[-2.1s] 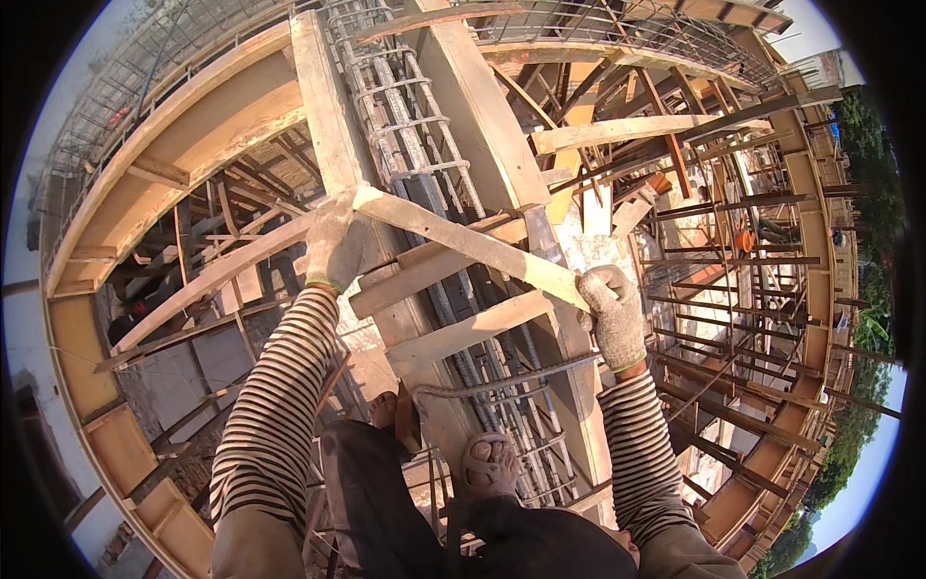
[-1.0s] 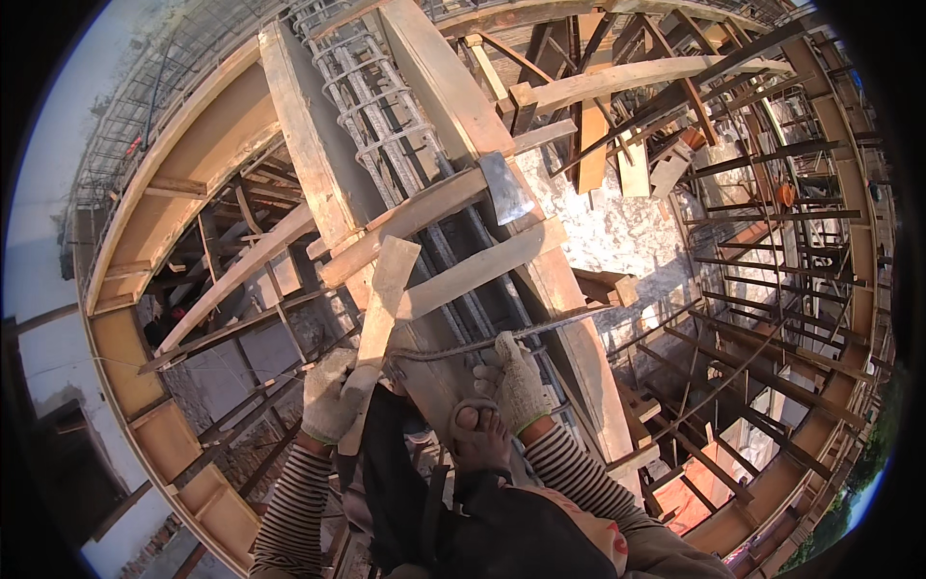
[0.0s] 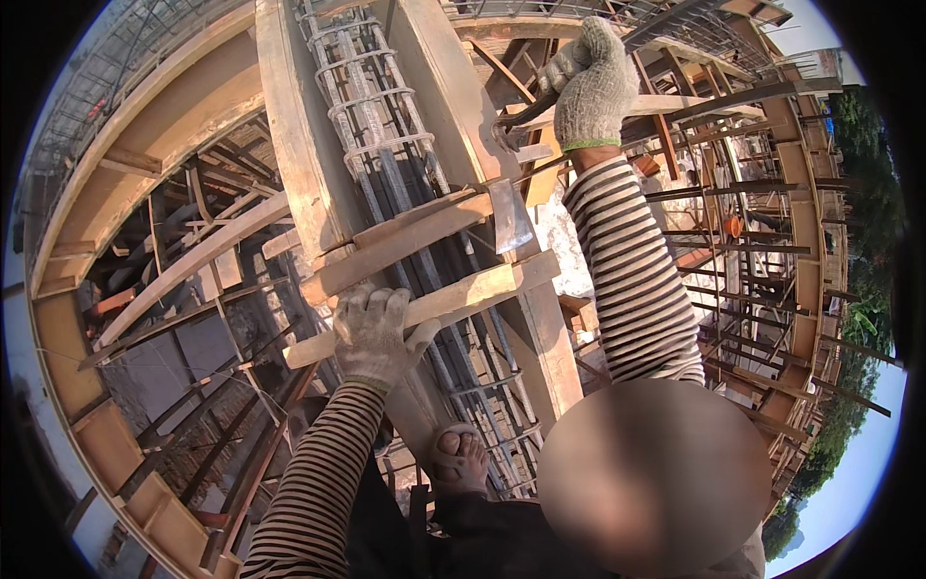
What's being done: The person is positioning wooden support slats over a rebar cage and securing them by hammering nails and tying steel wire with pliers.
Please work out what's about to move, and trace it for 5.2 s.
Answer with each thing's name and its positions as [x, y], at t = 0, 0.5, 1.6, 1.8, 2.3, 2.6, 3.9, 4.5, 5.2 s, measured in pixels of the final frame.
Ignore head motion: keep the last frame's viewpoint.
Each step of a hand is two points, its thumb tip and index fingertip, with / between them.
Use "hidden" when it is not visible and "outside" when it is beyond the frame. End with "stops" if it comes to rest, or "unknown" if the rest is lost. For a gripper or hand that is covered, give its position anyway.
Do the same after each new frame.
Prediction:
long pale wooden slat: [409, 313] [408, 320] [407, 324] [410, 323] [413, 324] [412, 330] [405, 326] [369, 331] [360, 337]
hooked steel pry bar: [615, 55] [585, 75] [558, 20] outside [505, 6] [505, 12] outside [650, 352] [258, 215]
left hand: [426, 331]/[401, 294] [433, 333]/[404, 297] [438, 333]/[408, 297] [443, 333]/[413, 297] [442, 335]/[412, 301] [447, 336]/[414, 304] [445, 335]/[413, 296] [465, 331]/[460, 298] [406, 317]/[393, 301]
right hand: [599, 29]/[589, 51] [545, 59]/[533, 86] outside outside outside outside outside [875, 256]/[840, 177] [448, 164]/[340, 153]

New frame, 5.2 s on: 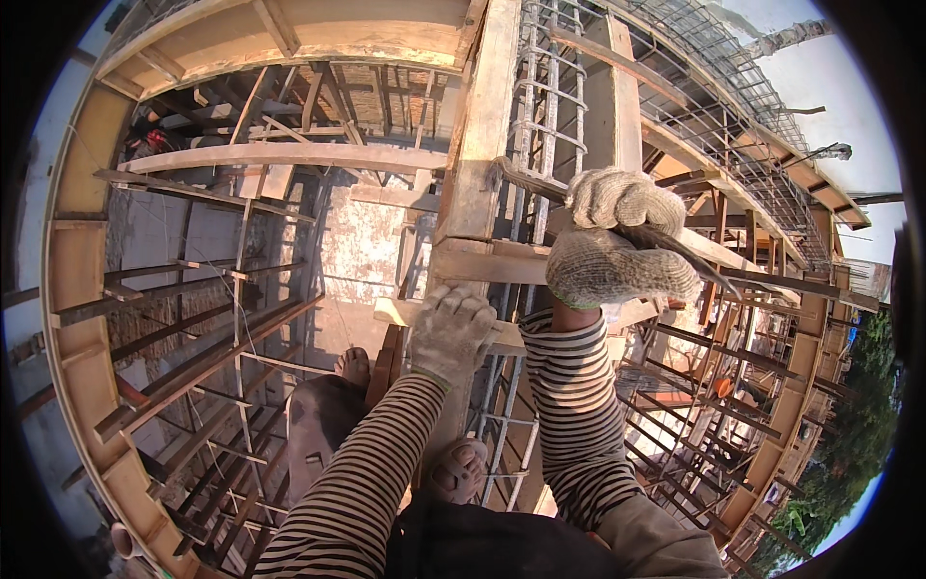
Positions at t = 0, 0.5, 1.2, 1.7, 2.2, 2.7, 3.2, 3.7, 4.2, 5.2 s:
long pale wooden slat: [449, 324] [457, 322] [477, 337] [491, 337] [487, 339] [492, 330] [489, 309] stops
hooked steel pry bar: [615, 213] [622, 216] [487, 91] [539, 87] [525, 111] [679, 171] [690, 411] [614, 461] [511, 450] [512, 401]
left hand: [492, 329]/[490, 310] [492, 331]/[492, 310] [484, 342]/[483, 322] [488, 337]/[484, 315] [486, 342]/[488, 319] [469, 329]/[469, 311] [523, 370]/[526, 348] [484, 400]/[486, 394] [439, 369]/[433, 361] [508, 408]/[515, 376]
right hand: [708, 270]/[629, 201] [709, 244]/[622, 192] outside outside/[570, 20] [547, 31]/[552, 32] [766, 127]/[739, 104] [765, 436]/[765, 401] [664, 497]/[657, 478] [576, 478]/[565, 471] [511, 419]/[517, 398]

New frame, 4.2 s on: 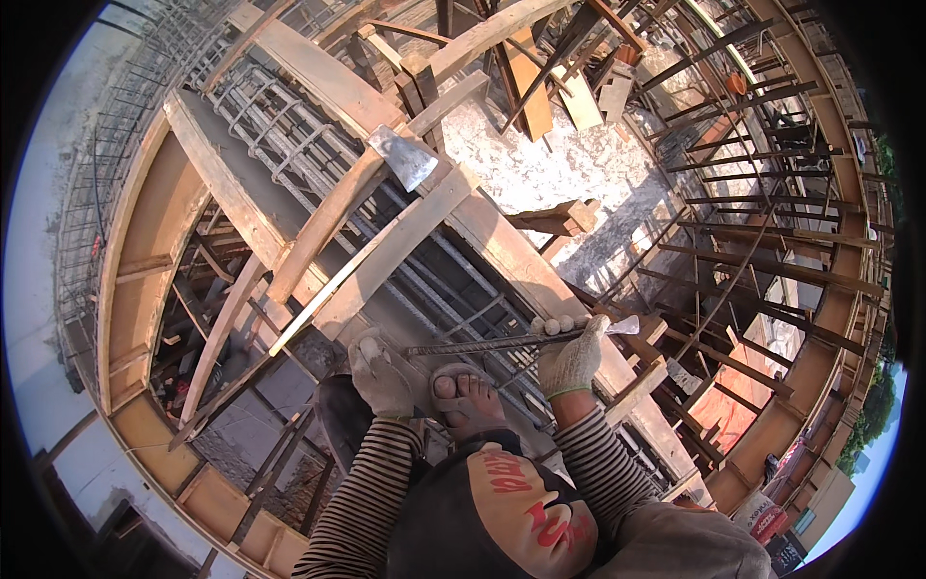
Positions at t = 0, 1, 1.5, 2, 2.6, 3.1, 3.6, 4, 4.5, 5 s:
long pale wooden slat: [344, 272] [344, 272] [344, 272] [343, 268] [341, 291] [208, 325] [267, 197] [273, 193] [278, 192] [253, 204]
hooked steel pry bar: [514, 342] [428, 317] stops
wooden-handled hatchet: [337, 207] [337, 207] [337, 207] [337, 207] [337, 207] [328, 231] [344, 246] stops
short brown wooden board: [334, 200] [334, 200] [334, 200] [334, 200] [334, 200] [334, 200] [351, 207] [349, 207] [349, 200] [325, 177]
left hand: [366, 345]/[370, 339] [398, 336]/[372, 311] [327, 340]/[338, 339] [320, 305]/[315, 294] [258, 327]/[256, 320] [251, 353]/[263, 340] [263, 302]/[258, 297] [261, 300]/[257, 298] [263, 301]/[261, 299] [267, 304]/[269, 305]
right hand: [604, 314]/[580, 320] [381, 351]/[381, 328] [427, 492]/[372, 474] [386, 286]/[386, 271] [381, 204]/[378, 172] [369, 225]/[352, 197] [365, 213]/[340, 190] [355, 210]/[341, 196] [328, 212]/[343, 188] [282, 181]/[309, 169]

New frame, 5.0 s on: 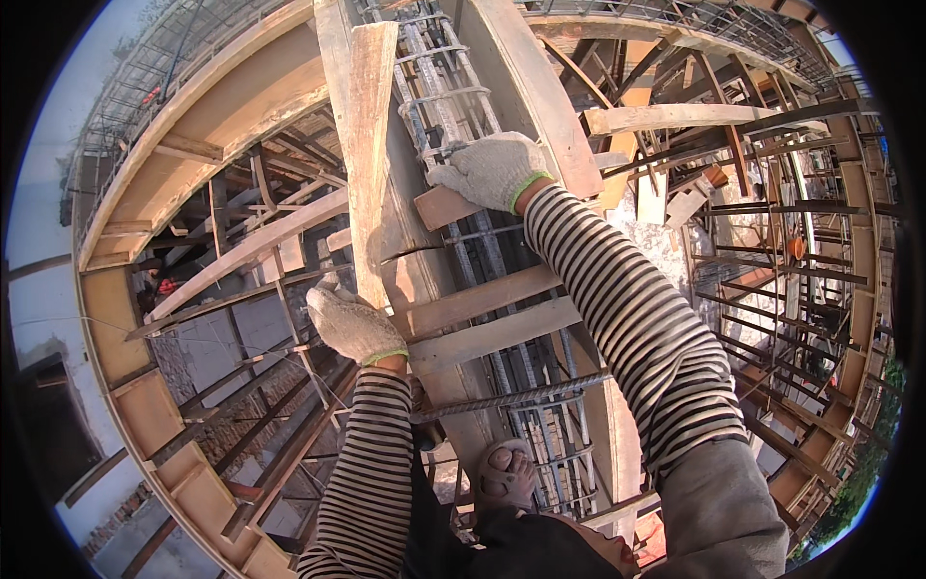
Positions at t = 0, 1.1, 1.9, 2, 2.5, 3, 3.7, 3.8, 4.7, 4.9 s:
long pale wooden slat: [368, 166] [464, 184] [471, 165] [468, 168] [483, 163] [479, 165] [479, 165] [479, 165] [474, 166] [476, 156]
short brown wooden board: [475, 193] [525, 201] [497, 200] stops
left hand: [333, 286]/[333, 287] [331, 267]/[328, 258] [335, 335]/[358, 322] [352, 348]/[367, 336] [360, 351]/[383, 341] [471, 357]/[468, 339] [504, 330]/[508, 307] [497, 276]/[500, 258] [539, 128]/[535, 112] [510, 152]/[506, 133]
right hand: [433, 172]/[459, 172] [528, 197]/[522, 191] [501, 143]/[500, 152] [503, 148]/[500, 156] [513, 158]/[506, 167] [480, 344]/[475, 317] [533, 327]/[538, 309] [537, 329]/[539, 323] [587, 162]/[575, 126] [586, 144]/[585, 128]

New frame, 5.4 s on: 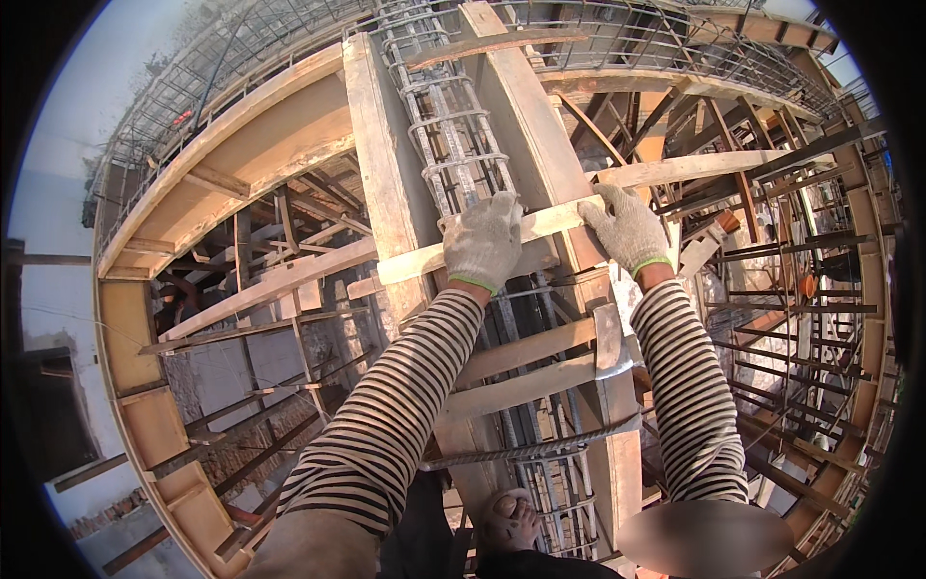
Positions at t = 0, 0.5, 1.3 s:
left hand: [512, 218]/[505, 204] [502, 219]/[502, 206] [574, 211]/[566, 202]
right hand: [587, 206]/[604, 189] [597, 210]/[600, 213] [643, 269]/[635, 269]

